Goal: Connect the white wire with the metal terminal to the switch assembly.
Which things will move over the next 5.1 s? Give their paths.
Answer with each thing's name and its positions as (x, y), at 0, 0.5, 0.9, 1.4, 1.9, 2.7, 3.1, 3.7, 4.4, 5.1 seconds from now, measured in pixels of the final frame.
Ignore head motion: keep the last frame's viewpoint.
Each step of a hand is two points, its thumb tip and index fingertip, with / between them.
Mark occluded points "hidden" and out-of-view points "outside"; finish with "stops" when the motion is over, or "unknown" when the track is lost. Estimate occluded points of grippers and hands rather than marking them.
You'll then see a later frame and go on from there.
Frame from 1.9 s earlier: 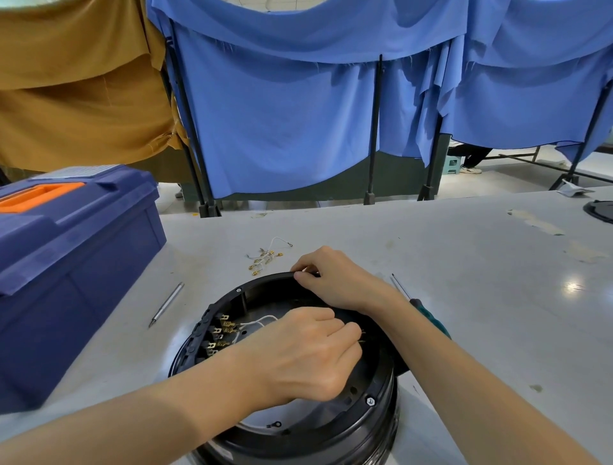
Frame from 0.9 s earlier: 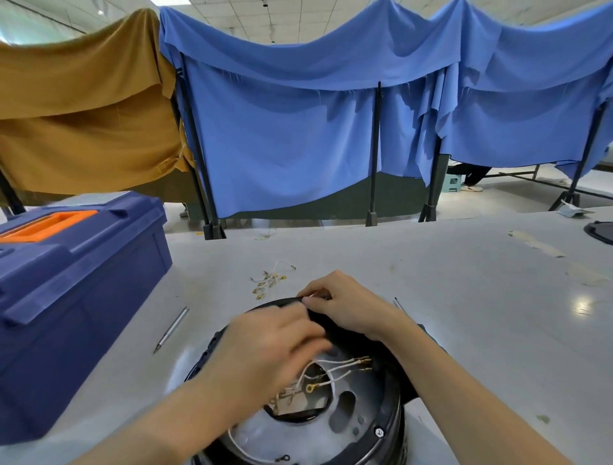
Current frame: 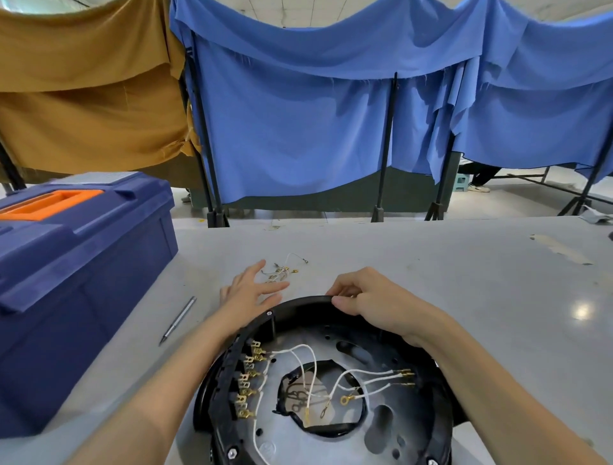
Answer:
round black cooker housing: (328, 388) (329, 384) (331, 389) (332, 389) (332, 389) (332, 389) (334, 395) (360, 400) (358, 411) (360, 411)
white wire harness with several brass terminals: (279, 273) (275, 274) (288, 278) (308, 275) (343, 278) (332, 282) (330, 331) (331, 342) (292, 359) (293, 364)
left hand: (279, 293)/(286, 279) (266, 277)/(270, 267) (276, 280)/(284, 274) (291, 266)/(296, 256) (334, 291)/(344, 251) (328, 292)/(324, 270) (270, 309)/(254, 327) (277, 322)/(248, 346) (267, 317)/(232, 351) (248, 326)/(243, 341)
right hand: (333, 296)/(325, 304) (332, 295)/(325, 302) (334, 298)/(327, 305) (330, 282)/(327, 299) (340, 260)/(335, 273) (332, 263)/(324, 272) (321, 315)/(324, 328) (319, 320)/(325, 323) (297, 347)/(298, 352) (302, 347)/(299, 355)

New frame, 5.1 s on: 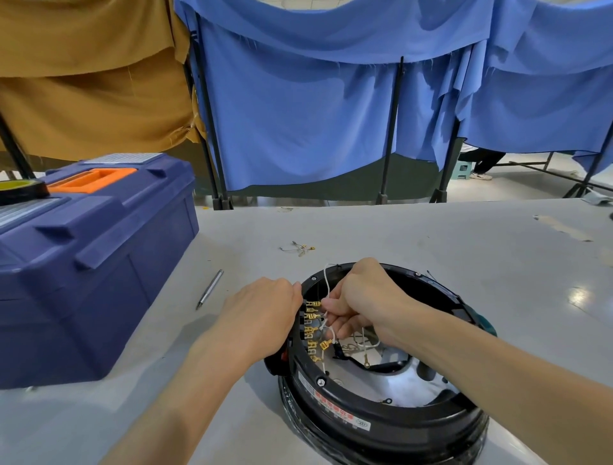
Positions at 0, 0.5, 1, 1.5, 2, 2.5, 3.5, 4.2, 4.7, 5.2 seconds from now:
left hand: (281, 289)/(279, 300) (293, 282)/(279, 306) (290, 285)/(282, 306) (285, 288)/(280, 305) (307, 290)/(266, 313) (306, 294)/(268, 315) (306, 293)/(267, 313) (307, 291)/(267, 316) (304, 289)/(274, 312) (302, 291)/(280, 309)
right hand: (332, 306)/(330, 312) (334, 304)/(329, 309) (333, 288)/(323, 290) (330, 292)/(320, 295) (315, 320)/(328, 330) (312, 326)/(318, 330) (318, 321)/(322, 323) (319, 326)/(316, 331) (330, 317)/(320, 321) (325, 314)/(315, 319)

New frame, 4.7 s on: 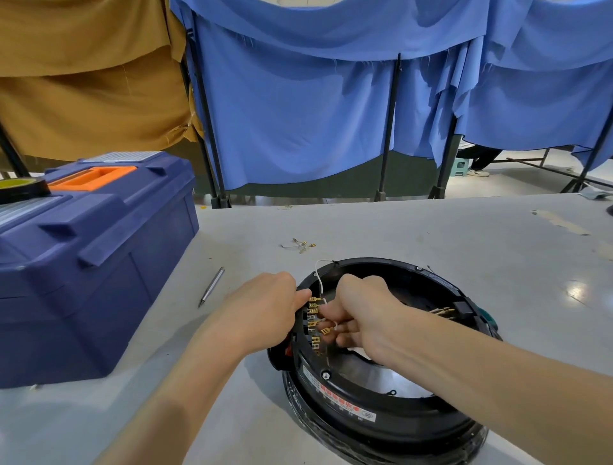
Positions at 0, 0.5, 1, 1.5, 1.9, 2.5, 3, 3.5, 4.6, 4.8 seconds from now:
left hand: (307, 284)/(277, 307) (305, 286)/(283, 304) (305, 284)/(274, 313) (310, 309)/(274, 341) (309, 309)/(275, 346) (308, 308)/(276, 348) (309, 307)/(277, 349) stops
right hand: (333, 312)/(323, 316) (328, 309)/(318, 314) (322, 311)/(322, 326) (320, 331)/(322, 335) (320, 327)/(322, 333) (322, 327)/(323, 330) (323, 326)/(323, 330) (324, 327)/(324, 331) (318, 330)/(317, 337) (318, 331)/(318, 337)

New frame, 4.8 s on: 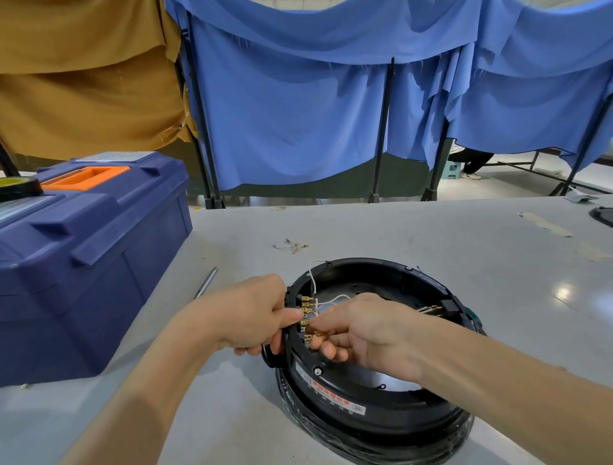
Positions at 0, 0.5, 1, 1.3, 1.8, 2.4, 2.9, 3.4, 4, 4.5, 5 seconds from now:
round black cooker housing: (377, 353) (378, 352) (378, 354) (378, 353) (378, 353) (378, 353) (382, 351) (381, 348) (382, 334) (380, 336) (374, 327)
left hand: (304, 307)/(271, 346) (304, 307)/(270, 349) (304, 319)/(273, 359) (306, 319)/(273, 358) (303, 320)/(272, 357) (304, 322)/(275, 358) (300, 311)/(272, 350) (299, 305)/(275, 340) (332, 276)/(319, 252) (340, 271)/(351, 276) (278, 260)/(284, 249)
right hand: (309, 328)/(308, 334) (307, 319)/(309, 335) (317, 338)/(315, 348) (318, 338)/(316, 348) (321, 345)/(317, 347) (315, 347)/(317, 352) (316, 331)/(321, 346) (323, 326)/(317, 329) (372, 240)/(371, 261) (373, 244)/(371, 262) (374, 255)/(344, 254)

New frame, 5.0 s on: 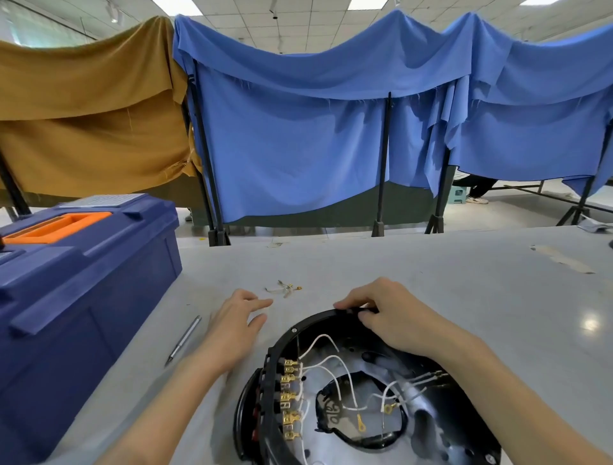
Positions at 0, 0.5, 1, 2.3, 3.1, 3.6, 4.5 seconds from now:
round black cooker housing: (370, 396) (360, 401) (361, 398) (360, 402) (364, 418) (363, 420) (362, 423)
short white wire with brass terminal: (285, 288) (281, 296) (277, 305) (331, 285) (323, 372) (306, 383) (294, 383)
left hand: (264, 310)/(272, 296) (290, 298)/(299, 286) (272, 305)/(279, 291) (322, 285)/(319, 262) (275, 334)/(259, 351) (262, 337)/(234, 379) (266, 337)/(233, 382)
right hand: (367, 308)/(334, 306) (361, 306)/(329, 306) (362, 306)/(329, 306) (329, 277)/(323, 288) (324, 364)/(329, 374) (308, 380)/(312, 387) (300, 402)/(297, 388)

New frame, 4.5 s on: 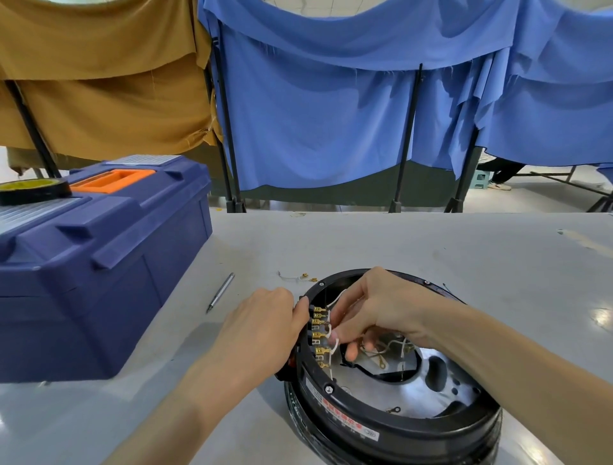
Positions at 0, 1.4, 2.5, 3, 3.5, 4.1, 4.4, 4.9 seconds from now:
short white wire with brass terminal: (332, 328) (343, 310) (331, 326) stops
left hand: (306, 289)/(278, 323) (338, 301)/(343, 321) (315, 304)/(281, 342) (315, 304)/(281, 342) (316, 303)/(288, 338) (317, 304)/(296, 338) (317, 303)/(293, 341) (317, 302)/(289, 336)
right hand: (336, 345)/(333, 334) (341, 311)/(341, 311) (327, 331)/(326, 331) (326, 330)/(326, 331) (326, 327)/(327, 331) (325, 328)/(332, 334) (325, 329)/(330, 332) (327, 320)/(330, 331)

